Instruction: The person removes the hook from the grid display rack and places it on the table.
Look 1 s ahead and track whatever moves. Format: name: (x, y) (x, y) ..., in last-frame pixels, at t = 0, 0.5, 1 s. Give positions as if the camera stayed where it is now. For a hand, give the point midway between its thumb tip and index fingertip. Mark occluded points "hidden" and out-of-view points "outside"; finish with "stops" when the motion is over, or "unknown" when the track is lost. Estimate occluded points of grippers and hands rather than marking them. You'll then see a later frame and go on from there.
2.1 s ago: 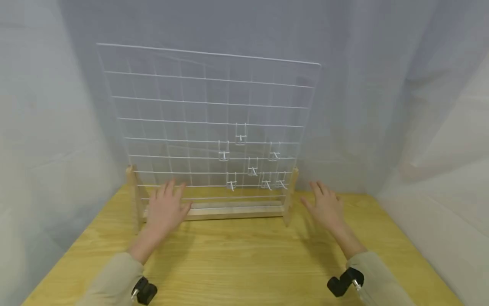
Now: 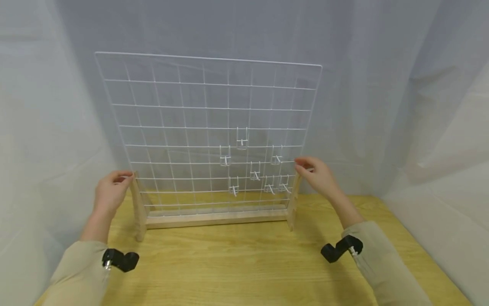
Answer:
right hand: (287, 163) (279, 155) (272, 155)

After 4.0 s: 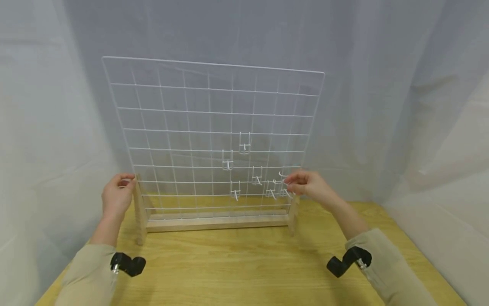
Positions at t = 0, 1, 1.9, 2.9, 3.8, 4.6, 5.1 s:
white metal hook: (282, 179) (266, 209) (247, 227) (231, 242) (221, 252) stops
right hand: (279, 183) (263, 211) (246, 229) (231, 241) (221, 250) stops

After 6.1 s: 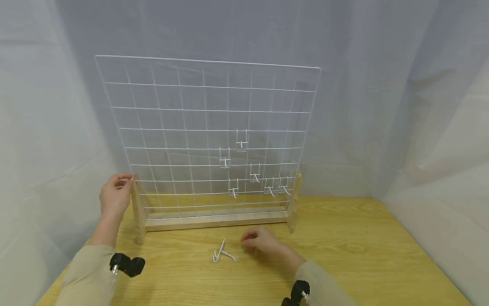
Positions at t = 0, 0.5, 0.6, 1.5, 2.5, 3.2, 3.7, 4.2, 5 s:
right hand: (236, 239) (253, 227) (256, 225) (273, 213) (284, 192) (279, 187) (276, 187) (277, 186) (283, 190)

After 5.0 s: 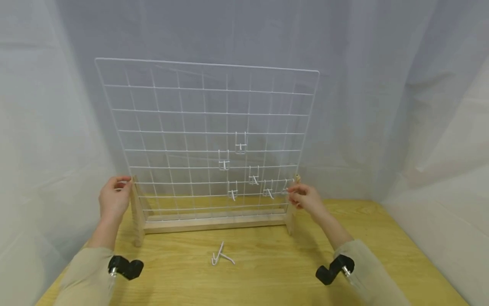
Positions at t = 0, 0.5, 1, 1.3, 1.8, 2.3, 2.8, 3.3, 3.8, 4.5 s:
white metal hook: (288, 189) (285, 198) (276, 210) (267, 219) (252, 237) (248, 244) (247, 248) stops
right hand: (282, 192) (281, 200) (274, 214) (265, 221) (254, 236) (250, 242) (248, 245) (247, 247) stops

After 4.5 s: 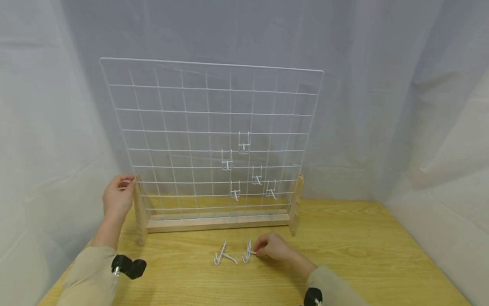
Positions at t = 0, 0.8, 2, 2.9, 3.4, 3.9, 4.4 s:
right hand: (249, 249) (255, 242) (267, 218) (270, 194) (266, 190) stops

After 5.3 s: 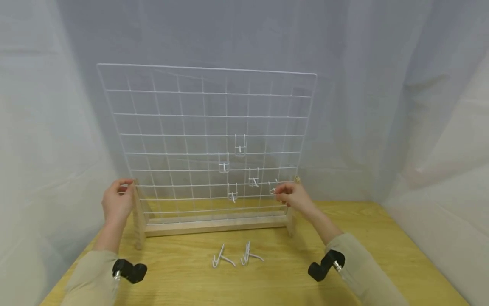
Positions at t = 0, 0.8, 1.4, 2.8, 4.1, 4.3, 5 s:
white metal hook: (274, 188) (274, 209) (275, 225) (272, 246) (273, 249) stops
right hand: (269, 193) (274, 212) (276, 225) (272, 244) stops

